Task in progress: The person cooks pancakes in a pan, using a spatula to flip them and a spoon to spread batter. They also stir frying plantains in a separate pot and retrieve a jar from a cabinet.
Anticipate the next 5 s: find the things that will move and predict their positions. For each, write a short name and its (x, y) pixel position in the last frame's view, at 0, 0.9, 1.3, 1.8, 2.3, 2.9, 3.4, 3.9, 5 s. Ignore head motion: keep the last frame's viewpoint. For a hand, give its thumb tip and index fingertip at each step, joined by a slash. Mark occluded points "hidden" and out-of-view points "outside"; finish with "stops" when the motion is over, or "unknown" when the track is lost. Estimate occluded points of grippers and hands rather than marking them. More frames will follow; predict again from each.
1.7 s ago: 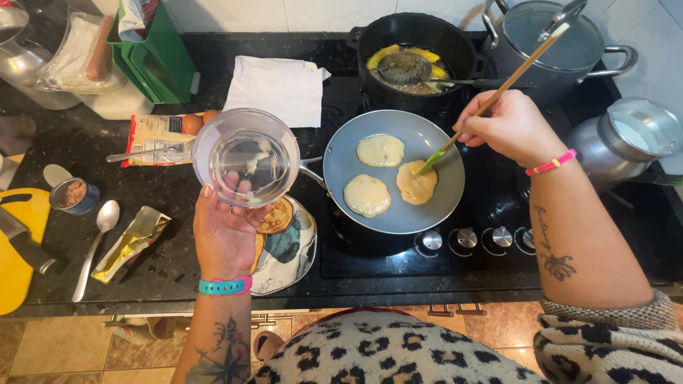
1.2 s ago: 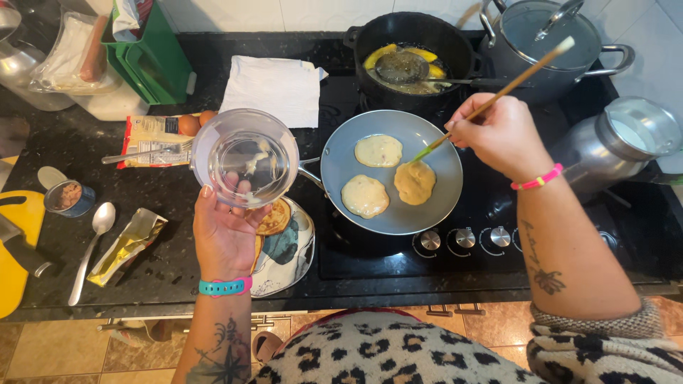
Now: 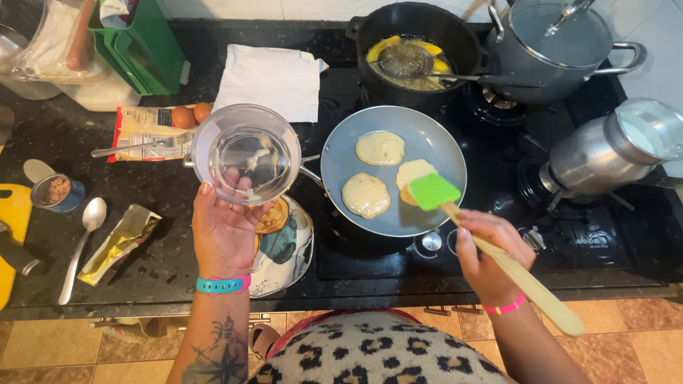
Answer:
green spatula with wooden handle: (486, 246) (457, 251) (454, 252) (452, 242) (465, 239) (480, 239) (479, 238) (472, 228) (517, 210)
left hand: (207, 184)/(220, 181) (197, 188)/(214, 182) (196, 188)/(214, 181) (193, 190)/(211, 182) (196, 189)/(213, 181) (201, 188)/(216, 175) (202, 189)/(215, 176) (203, 186)/(220, 179) (208, 184)/(221, 172)
right hand: (458, 224)/(458, 227) (446, 234)/(432, 236) (441, 240)/(429, 242) (440, 229)/(426, 229) (455, 224)/(440, 225) (463, 234)/(452, 228) (471, 243)/(454, 231) (470, 229)/(449, 223) (493, 217)/(487, 206)

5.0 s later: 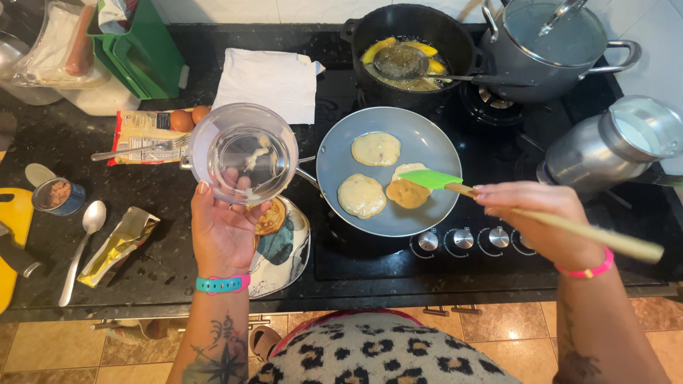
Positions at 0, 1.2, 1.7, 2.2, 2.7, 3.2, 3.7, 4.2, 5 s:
green spatula with wooden handle: (512, 208) (529, 171) (513, 164) (516, 160) (512, 152) (495, 153) (486, 150) (492, 147) (509, 147)
right hand: (488, 215)/(482, 205) (488, 180)/(500, 177) (479, 170)/(490, 169) (480, 169)/(489, 167) (479, 162)/(486, 159) (461, 169)/(470, 167) (455, 167)/(465, 162) (462, 151)/(470, 151) (476, 148)/(484, 149)

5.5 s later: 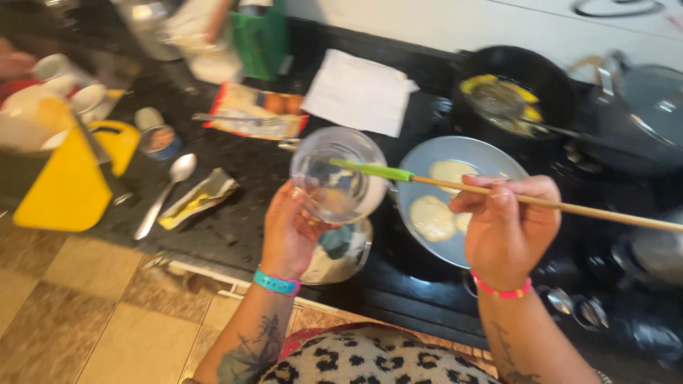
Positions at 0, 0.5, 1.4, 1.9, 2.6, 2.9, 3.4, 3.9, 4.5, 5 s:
green spatula with wooden handle: (502, 195) (326, 172) (263, 176) (272, 176) (240, 171) (255, 166) (301, 228) (485, 308) (569, 262) (544, 245)
clear plastic bowl: (338, 175) (217, 194) (256, 146) (248, 151) (243, 148) stops
left hand: (299, 192)/(302, 180) (180, 203)/(193, 201) (232, 135)/(237, 144) (222, 149)/(223, 145) (216, 172)/(219, 154) (223, 174)/(228, 159) (182, 194)/(186, 181) (264, 197)/(266, 181) (315, 166)/(306, 137) (311, 170)/(302, 138)
right hand: (503, 189)/(507, 189) (312, 161)/(313, 160) (257, 172)/(257, 167) (274, 170)/(270, 163) (229, 164)/(226, 161) (249, 160)/(247, 162) (288, 239)/(298, 223) (470, 335)/(495, 272) (575, 284)/(569, 254) (552, 259)/(541, 240)

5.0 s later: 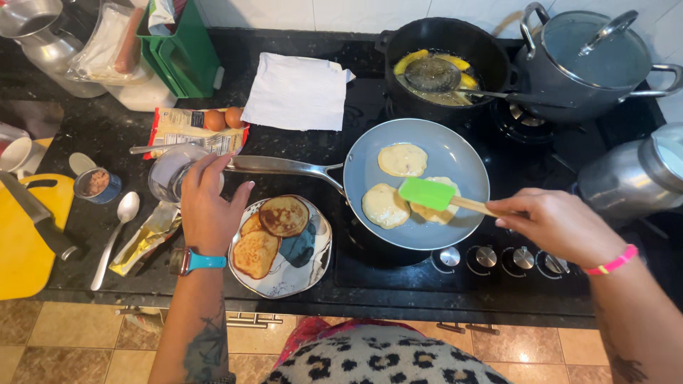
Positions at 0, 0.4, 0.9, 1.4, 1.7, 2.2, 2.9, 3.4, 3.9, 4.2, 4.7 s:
green spatula with wooden handle: (491, 211) (481, 219) (467, 223) (443, 210) (436, 209) (478, 210) (465, 207) (459, 205) (492, 201) (541, 212) (495, 212)
small round pancake: (402, 160) (402, 160) (402, 160) (395, 151) (391, 151) (427, 139) (399, 153) stops
left hand: (247, 185)/(228, 155) (254, 173)/(241, 143) (266, 172)/(252, 141) (258, 172)/(245, 141) (255, 173)/(241, 141) (258, 175)/(247, 143) (262, 177)/(253, 148) (260, 178)/(250, 149) (252, 177)/(242, 150) (246, 176)/(231, 155) (251, 199)/(236, 181)
right hand: (500, 223)/(489, 206) (480, 230)/(473, 215) (456, 224)/(455, 228) (436, 213)/(435, 213) (429, 212)/(429, 205) (478, 221)/(475, 200) (467, 209)/(457, 206) (460, 204)/(450, 205) (495, 207)/(476, 196) (542, 216)/(519, 206) (493, 217)/(464, 207)

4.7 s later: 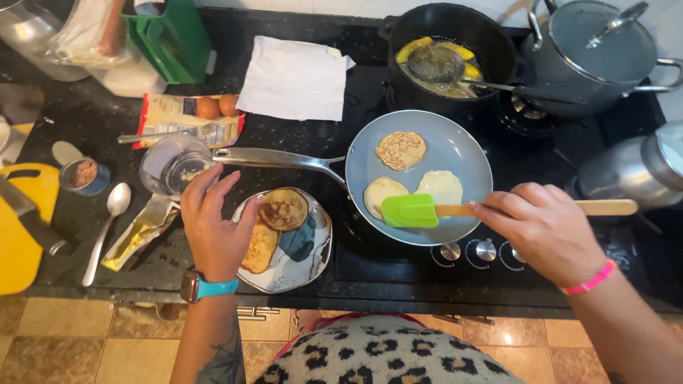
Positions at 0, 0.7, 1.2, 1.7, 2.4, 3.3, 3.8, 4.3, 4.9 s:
green spatula with wooden handle: (502, 209) (525, 175) (508, 191) (483, 208) (466, 212) (461, 210) (463, 196) (485, 190) (516, 196)
small round pancake: (382, 196) (389, 185) (380, 185) (377, 185) (374, 173) (371, 163) (376, 168) (396, 155) (387, 200)
left hand: (253, 194)/(237, 176) (258, 194)/(239, 176) (259, 186)/(241, 165) (260, 182)/(244, 161) (267, 178)/(246, 157) (264, 175)/(245, 154) (261, 175)/(242, 153) (262, 171)/(241, 149) (252, 171)/(236, 150)
right hand: (500, 214)/(471, 203) (520, 169)/(501, 169) (511, 185)/(491, 184) (486, 207)/(464, 203) (458, 219)/(452, 208) (459, 224)/(459, 203) (459, 204)/(452, 188) (482, 202)/(480, 185) (520, 203)/(514, 194)

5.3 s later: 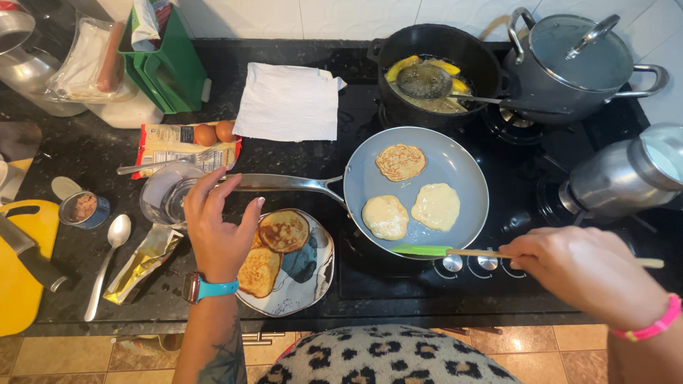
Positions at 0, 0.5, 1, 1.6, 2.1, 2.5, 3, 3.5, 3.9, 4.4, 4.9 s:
green spatula with wooden handle: (518, 256) (483, 231) (450, 226) (448, 218) (480, 205) (490, 210) (468, 239) (450, 231) (450, 231) (457, 234) (467, 232)
small round pancake: (385, 217) (373, 182) (368, 183) (371, 181) (393, 180) (375, 202) stops
right hand: (525, 258)/(508, 257) (492, 238)/(479, 229) (454, 234)/(452, 232) (447, 228)/(443, 213) (493, 207)/(489, 206) (503, 230)/(502, 207) (481, 255)/(475, 243) (457, 244)/(453, 245) (458, 250)/(447, 225) (488, 258)/(458, 232) (491, 254)/(471, 231)

